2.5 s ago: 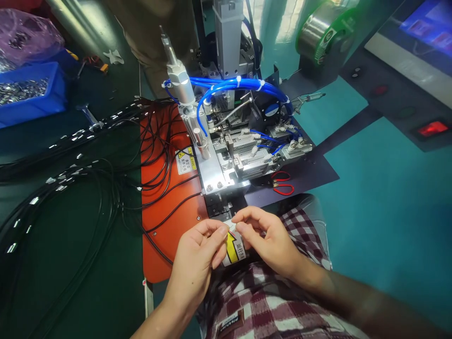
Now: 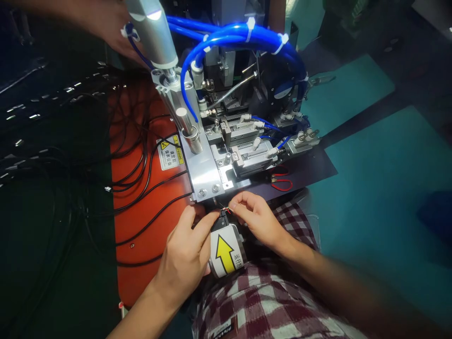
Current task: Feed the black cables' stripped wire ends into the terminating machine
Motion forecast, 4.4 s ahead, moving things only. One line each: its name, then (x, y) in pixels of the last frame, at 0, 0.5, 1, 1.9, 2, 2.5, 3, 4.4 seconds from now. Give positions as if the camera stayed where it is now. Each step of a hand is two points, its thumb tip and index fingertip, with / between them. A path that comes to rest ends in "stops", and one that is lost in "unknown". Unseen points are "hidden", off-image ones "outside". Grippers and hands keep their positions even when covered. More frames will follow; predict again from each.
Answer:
right hand: (228, 204)/(233, 211) (228, 203)/(232, 213) (231, 203)/(231, 209) (228, 205)/(228, 210) (229, 203)/(230, 209) (231, 214)/(233, 216) (230, 207)/(233, 212) (228, 201)/(233, 212)

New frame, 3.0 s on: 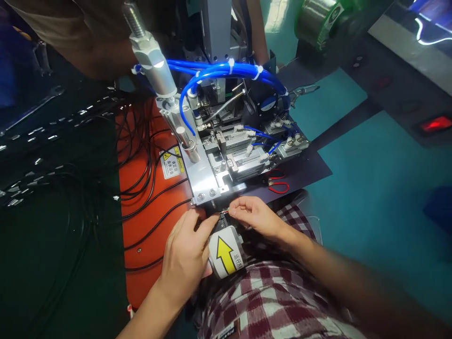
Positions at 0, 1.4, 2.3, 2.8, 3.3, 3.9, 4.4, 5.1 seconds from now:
black cable with stripped end: (125, 269) (123, 266) (121, 202) stops
black cable with stripped end: hidden hidden hidden hidden outside (57, 330) (100, 331) (112, 289)
left hand: (206, 229)/(219, 217) (213, 227)/(225, 213) (175, 263)/(178, 232) (172, 224)/(172, 203) outside (121, 288)/(129, 279) (225, 278)/(223, 243) (224, 250)/(223, 225)
right hand: (228, 210)/(232, 215) (226, 204)/(231, 215) (235, 203)/(234, 211) (281, 218)/(276, 216) (272, 243)/(268, 235) (219, 301)/(219, 290) (224, 276)/(225, 269) (235, 242)/(237, 244)

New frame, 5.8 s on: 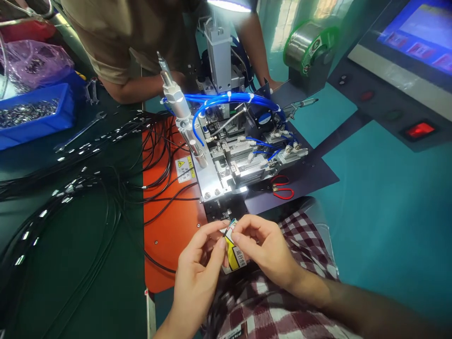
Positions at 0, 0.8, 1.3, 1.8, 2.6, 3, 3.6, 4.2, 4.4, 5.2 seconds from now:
left hand: (228, 238)/(227, 227) (227, 231)/(229, 234) (227, 228)/(227, 234) (229, 229)/(227, 231) (211, 226)/(224, 212) stops
right hand: (231, 236)/(236, 243) (227, 240)/(232, 250) (230, 228)/(231, 231) (228, 226)/(235, 233) (229, 204)/(234, 212) (230, 205)/(234, 211) (232, 206)/(235, 212) (233, 207)/(234, 211) stops

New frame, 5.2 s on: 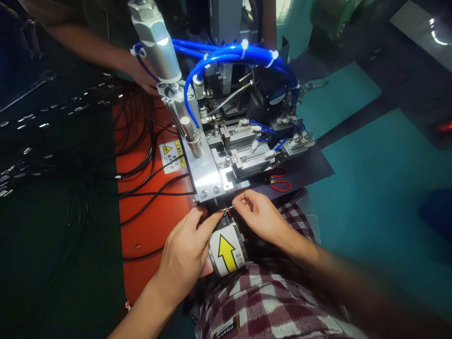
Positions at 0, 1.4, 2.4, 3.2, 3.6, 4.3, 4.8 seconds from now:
black cable with stripped end: (123, 259) (123, 258) (123, 258) (121, 259) (116, 263) (115, 196) (115, 196)
left hand: (207, 227)/(221, 214) (208, 225)/(220, 216) (214, 229)/(224, 213) (210, 227)/(221, 212) (202, 232)/(217, 215) (178, 265)/(178, 234) (162, 228)/(166, 204)
right hand: (234, 203)/(233, 208) (235, 210)/(235, 216) (228, 200)/(233, 212) (227, 202)/(235, 216) (224, 204)/(232, 217) (250, 198)/(244, 207) (276, 219)/(271, 216)

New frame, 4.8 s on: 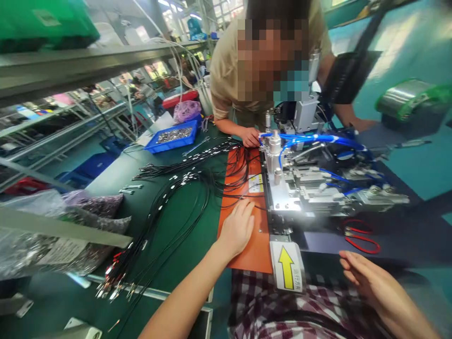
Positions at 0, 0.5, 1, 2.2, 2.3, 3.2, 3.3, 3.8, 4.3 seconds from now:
black cable with stripped end: hidden (185, 225) (224, 224) (240, 211) (240, 210) (238, 214) stops
left hand: (248, 217)/(252, 205) (183, 231)/(188, 227) (237, 232)/(237, 230) (304, 237)/(303, 229) (304, 238)/(304, 231) (304, 236)/(299, 234) (305, 236)/(299, 236) (303, 235)/(297, 234) (296, 231)/(295, 239)

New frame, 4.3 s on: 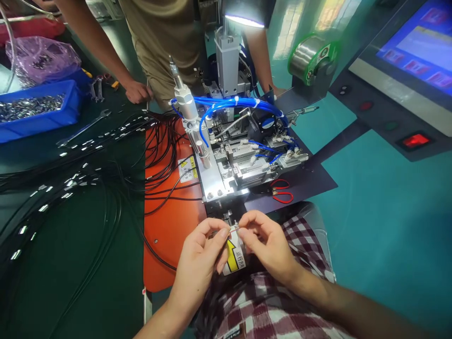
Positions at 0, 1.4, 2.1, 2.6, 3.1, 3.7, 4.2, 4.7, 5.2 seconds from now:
black cable with stripped end: (144, 236) (146, 235) (146, 236) (148, 253) (153, 242) (149, 238) stops
left hand: (230, 227)/(231, 234) (233, 228)/(233, 236) (231, 229)/(232, 235) (237, 238)/(237, 238) (240, 237)/(236, 245) (230, 227)/(228, 236) (230, 228)/(227, 234) (235, 231)/(230, 237) (234, 231)/(231, 236)
right hand: (239, 228)/(241, 229) (237, 230)/(237, 231) (241, 241)/(235, 237) (237, 230)/(240, 237) (235, 236)/(241, 239) (235, 232)/(236, 235) (231, 242)/(231, 244) (234, 232)/(235, 234) (232, 240)/(235, 240)

